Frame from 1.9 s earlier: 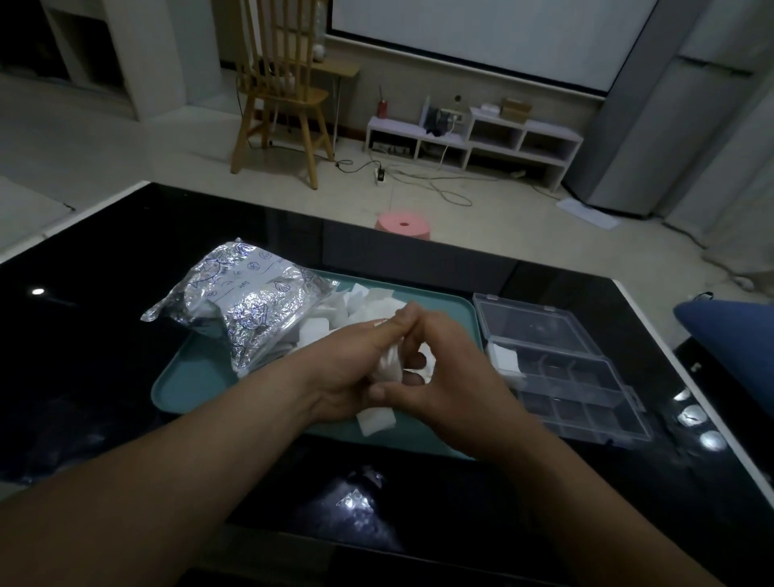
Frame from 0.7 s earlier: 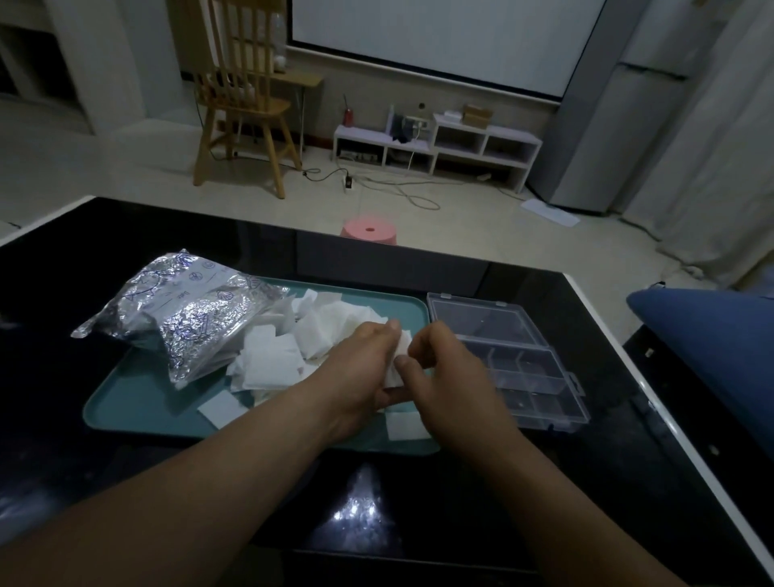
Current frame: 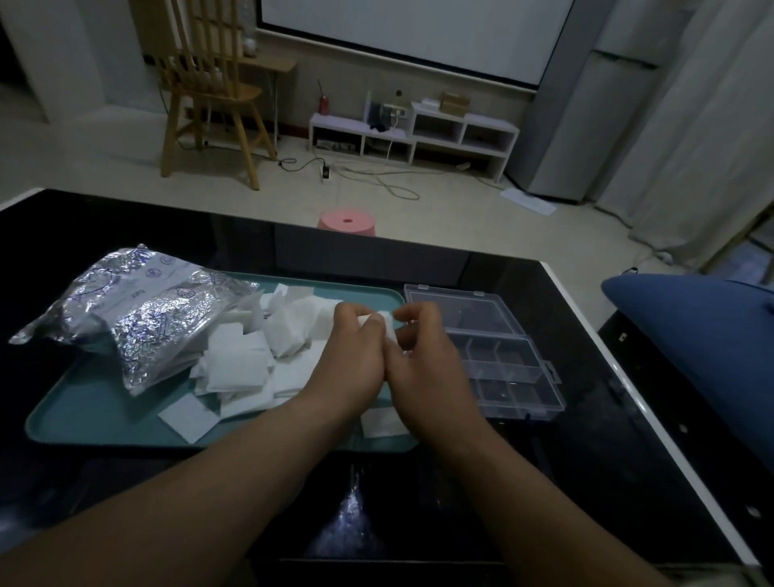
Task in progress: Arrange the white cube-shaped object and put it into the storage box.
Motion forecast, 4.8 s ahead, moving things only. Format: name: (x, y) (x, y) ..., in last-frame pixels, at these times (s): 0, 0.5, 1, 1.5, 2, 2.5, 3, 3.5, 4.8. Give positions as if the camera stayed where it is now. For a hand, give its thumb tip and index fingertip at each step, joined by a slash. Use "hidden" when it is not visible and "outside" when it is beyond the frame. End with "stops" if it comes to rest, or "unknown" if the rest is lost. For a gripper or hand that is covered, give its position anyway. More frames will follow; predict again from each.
stack of white square pads: (385, 327) (460, 336) (459, 352) stops
stack of white square pads: hidden hidden hidden hidden hidden hidden (241, 363) (266, 381) (300, 345)
left hand: (374, 316)/(378, 309) (443, 356)/(445, 351) (439, 357)/(450, 346) (246, 300)/(259, 288) (247, 300)/(261, 291) (242, 302)/(257, 294) (230, 356)/(238, 333) (257, 404)/(263, 361) (285, 332)/(301, 338)
right hand: (384, 331)/(392, 310) (468, 338)/(475, 332) (468, 350)/(472, 345) (372, 328)/(375, 319) (280, 331)/(302, 323) (290, 338)/(305, 326) (259, 346)/(265, 327) (292, 375)/(291, 364) (318, 341)/(321, 352)

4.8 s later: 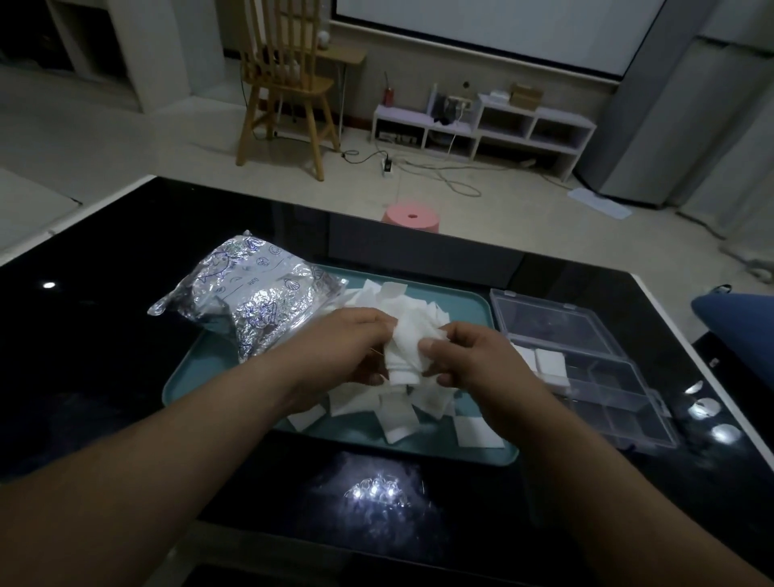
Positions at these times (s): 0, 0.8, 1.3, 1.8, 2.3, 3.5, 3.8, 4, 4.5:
stack of white square pads: (409, 347) (419, 342) (419, 319) (419, 340) (391, 352) (390, 369) (373, 357) (373, 352) (352, 342)
left hand: (392, 332)/(407, 340) (407, 352)/(417, 344) (394, 337)/(388, 328) (423, 304)/(427, 310) (399, 321)/(426, 331) (415, 316)/(438, 336) (404, 324)/(406, 329) (390, 325)/(407, 325) (370, 316)/(382, 317)
right hand: (424, 345)/(425, 355) (433, 345)/(429, 347) (439, 329)/(429, 326) (419, 334)/(434, 333) (380, 388)/(404, 313) (378, 386)/(398, 349) (479, 327)/(465, 341) (464, 396)/(456, 395) (422, 368)/(433, 354)

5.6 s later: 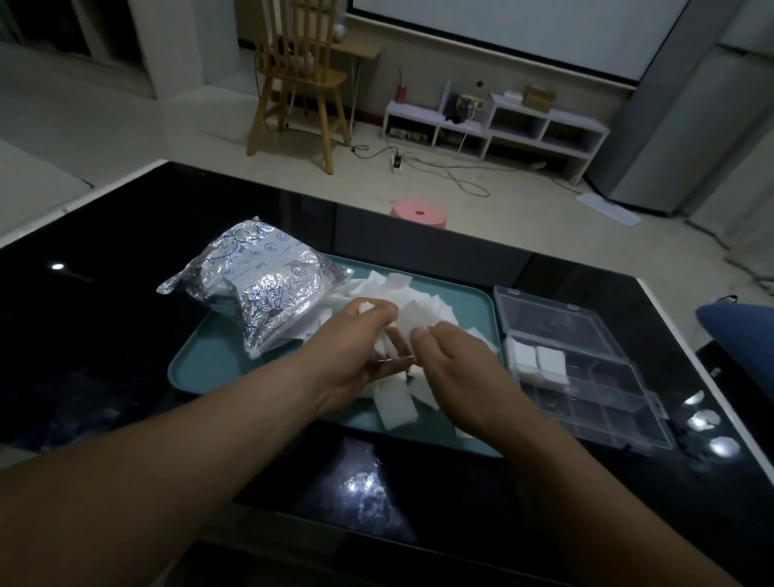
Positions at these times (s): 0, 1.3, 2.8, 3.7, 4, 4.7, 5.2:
stack of white square pads: (382, 336) (420, 349) (504, 327) (583, 367) (580, 369) (581, 372) (583, 375)
left hand: (402, 311)/(403, 307) (432, 328)/(459, 339) (496, 337)/(498, 336) (563, 388)/(549, 375) (562, 388)/(551, 376) (404, 271)/(409, 266) (381, 323)/(384, 311)
right hand: (418, 324)/(420, 368) (409, 385)/(437, 362) (511, 339)/(497, 340) (596, 367)/(600, 358) (595, 376)/(603, 366) (537, 300)/(526, 305) (449, 339)/(444, 323)

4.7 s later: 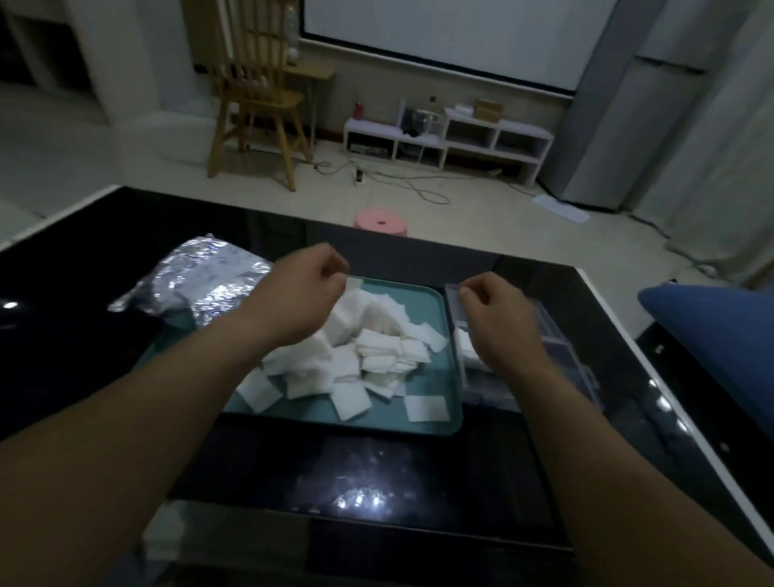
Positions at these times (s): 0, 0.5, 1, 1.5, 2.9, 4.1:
stack of white square pads: hidden hidden (366, 319) (324, 323) (314, 315) (356, 326)
left hand: (344, 272)/(350, 267) (331, 323)/(334, 312) (356, 310)/(349, 305) (326, 313)/(347, 292) (334, 285)/(335, 287) (364, 289)/(379, 302)
right hand: (466, 288)/(459, 294) (395, 332)/(391, 318) (389, 315)/(390, 325) (443, 326)/(435, 320) (425, 291)/(425, 294) (361, 337)/(372, 343)

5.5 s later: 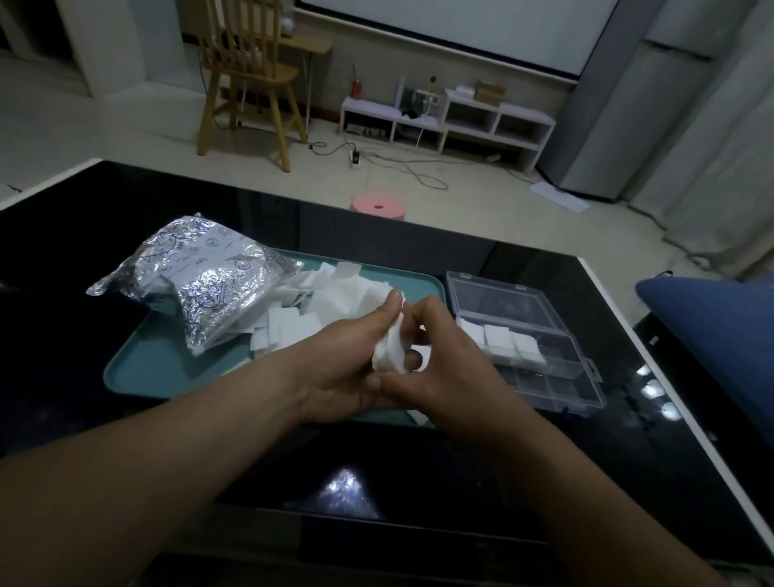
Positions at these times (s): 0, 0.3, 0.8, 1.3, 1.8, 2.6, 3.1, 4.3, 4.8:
stack of white square pads: (389, 346) (416, 360) (428, 348) (441, 345) (446, 329) (494, 308) (595, 322) (558, 343) (566, 352)
left hand: (402, 290)/(438, 329) (427, 297)/(460, 339) (422, 315)/(457, 330) (430, 342)/(451, 335) (440, 333)/(464, 308) (494, 324)/(499, 311) (557, 362)/(534, 365) (556, 360)/(555, 348) (559, 367)/(558, 361)
right hand: (370, 378)/(405, 337) (388, 391)/(426, 345) (444, 336)/(448, 347) (439, 340)/(458, 308) (439, 332)/(430, 330) (508, 319)/(504, 316) (608, 322)/(615, 317) (563, 344)/(579, 332) (589, 352)/(579, 351)

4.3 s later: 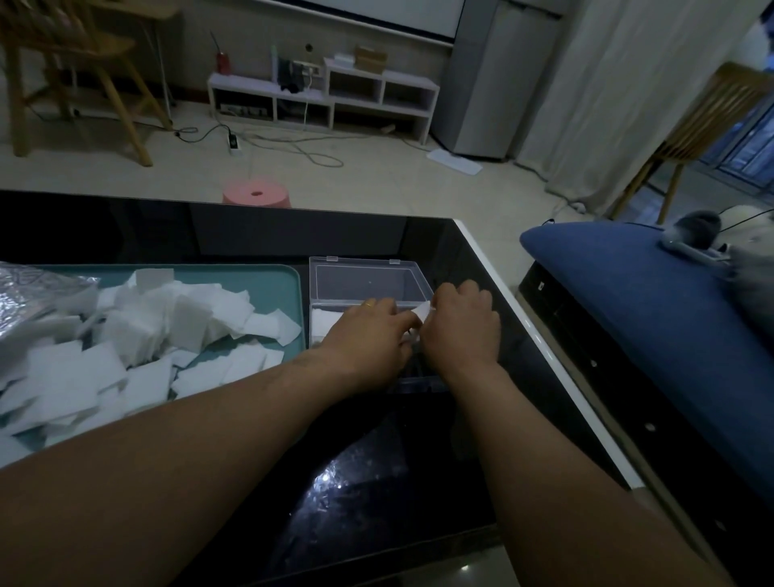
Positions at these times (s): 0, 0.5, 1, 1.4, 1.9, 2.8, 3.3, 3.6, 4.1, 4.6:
stack of white square pads: hidden hidden hidden hidden (214, 376) (205, 380) (189, 288) (143, 332) (91, 359) (71, 392)
left hand: (416, 335)/(418, 321) (418, 342)/(422, 334) (386, 351)/(363, 345) (348, 339)/(337, 321) (70, 351)/(101, 332) (178, 380)/(186, 375) (138, 311)/(160, 330) (121, 300)/(157, 304) (105, 298)/(125, 296) (115, 317)/(134, 356)
right hand: (425, 315)/(440, 299) (449, 318)/(443, 319) (434, 330)/(431, 345) (405, 305)/(403, 327) (256, 368)/(247, 340) (210, 388)/(196, 356) (207, 302)/(196, 288) (118, 350)/(118, 347) (136, 319)/(156, 338) (49, 429)/(89, 364)

